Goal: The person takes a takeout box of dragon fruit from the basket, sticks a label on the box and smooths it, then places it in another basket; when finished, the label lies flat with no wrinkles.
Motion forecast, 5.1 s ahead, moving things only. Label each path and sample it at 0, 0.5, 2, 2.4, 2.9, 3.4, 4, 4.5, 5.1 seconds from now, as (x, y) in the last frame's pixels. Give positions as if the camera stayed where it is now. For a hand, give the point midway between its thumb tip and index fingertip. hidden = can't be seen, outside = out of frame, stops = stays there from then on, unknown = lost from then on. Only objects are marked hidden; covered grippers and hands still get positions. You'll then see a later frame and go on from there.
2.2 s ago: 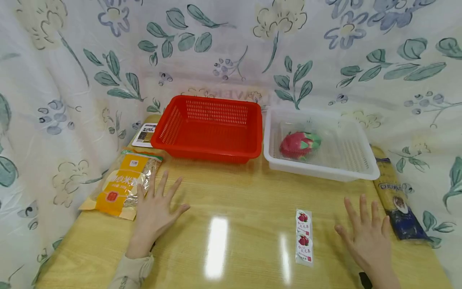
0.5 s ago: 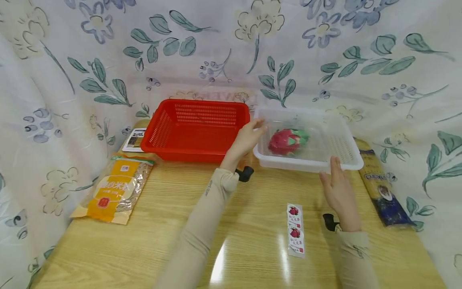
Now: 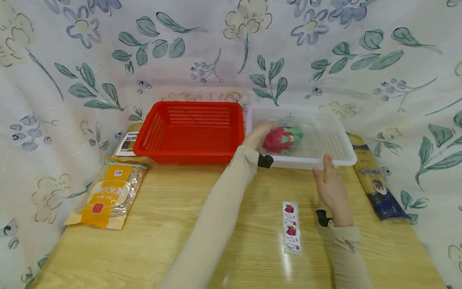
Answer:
clear plastic box of dragon fruit: (292, 139) hidden (300, 125) (301, 126) (297, 133) (296, 140) (263, 154) (234, 183) (232, 203)
right hand: (317, 161) (317, 161) (315, 161) (323, 157) (333, 150) (332, 139) (299, 151) (270, 182) (264, 201)

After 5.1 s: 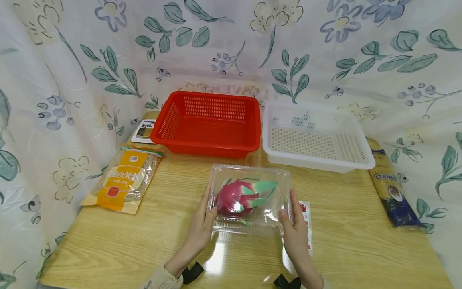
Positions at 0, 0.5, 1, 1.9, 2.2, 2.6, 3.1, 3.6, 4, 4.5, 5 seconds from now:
white strip of label backing paper: (307, 225) (307, 225) (307, 225) (305, 225) (305, 225) (308, 228) (316, 217) (299, 205) (265, 210) (263, 210) (268, 217)
dragon fruit label sticker: (306, 237) (306, 237) (306, 237) (303, 236) (303, 236) (307, 240) (313, 229) (298, 216) (266, 224) (262, 228) (264, 235)
right hand: (282, 198) (279, 200) (277, 201) (305, 224) (308, 226) (309, 228) (309, 226) (292, 210) (260, 217) (255, 216) (263, 212)

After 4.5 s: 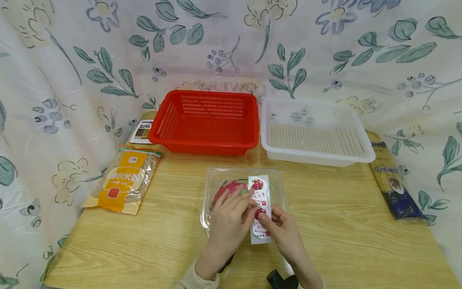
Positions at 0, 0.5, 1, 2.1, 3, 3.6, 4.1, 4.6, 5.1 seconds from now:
white strip of label backing paper: (260, 207) (264, 215) (280, 207) (304, 221) stops
dragon fruit label sticker: (261, 226) (263, 232) (272, 230) (242, 196) (244, 199) (243, 193) stops
left hand: (252, 207) (258, 215) (258, 221) (237, 192) (239, 202) (239, 204) (238, 191) (226, 185) (207, 188)
right hand: (254, 213) (261, 209) (278, 202) (303, 219) (271, 203) (240, 209) (241, 193) (256, 189) (272, 192)

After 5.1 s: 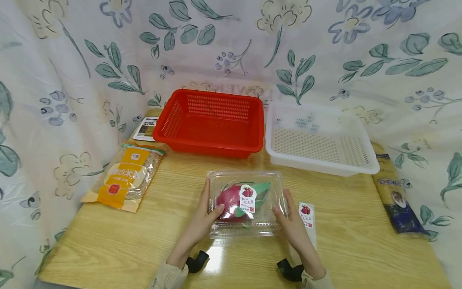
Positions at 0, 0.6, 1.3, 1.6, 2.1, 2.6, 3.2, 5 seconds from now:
clear plastic box of dragon fruit: (245, 202) (244, 202) (227, 160) (219, 142) (204, 127) (202, 104) (212, 113) hidden
dragon fruit label sticker: (248, 198) (244, 198) (229, 156) (220, 136) (200, 119) (199, 94) (211, 103) hidden
left hand: (211, 190) (208, 185) (187, 143) (175, 122) (164, 105) (164, 89) (184, 99) unknown
right hand: (275, 197) (273, 198) (263, 158) (255, 138) (241, 128) (231, 144) (225, 152) (226, 160)

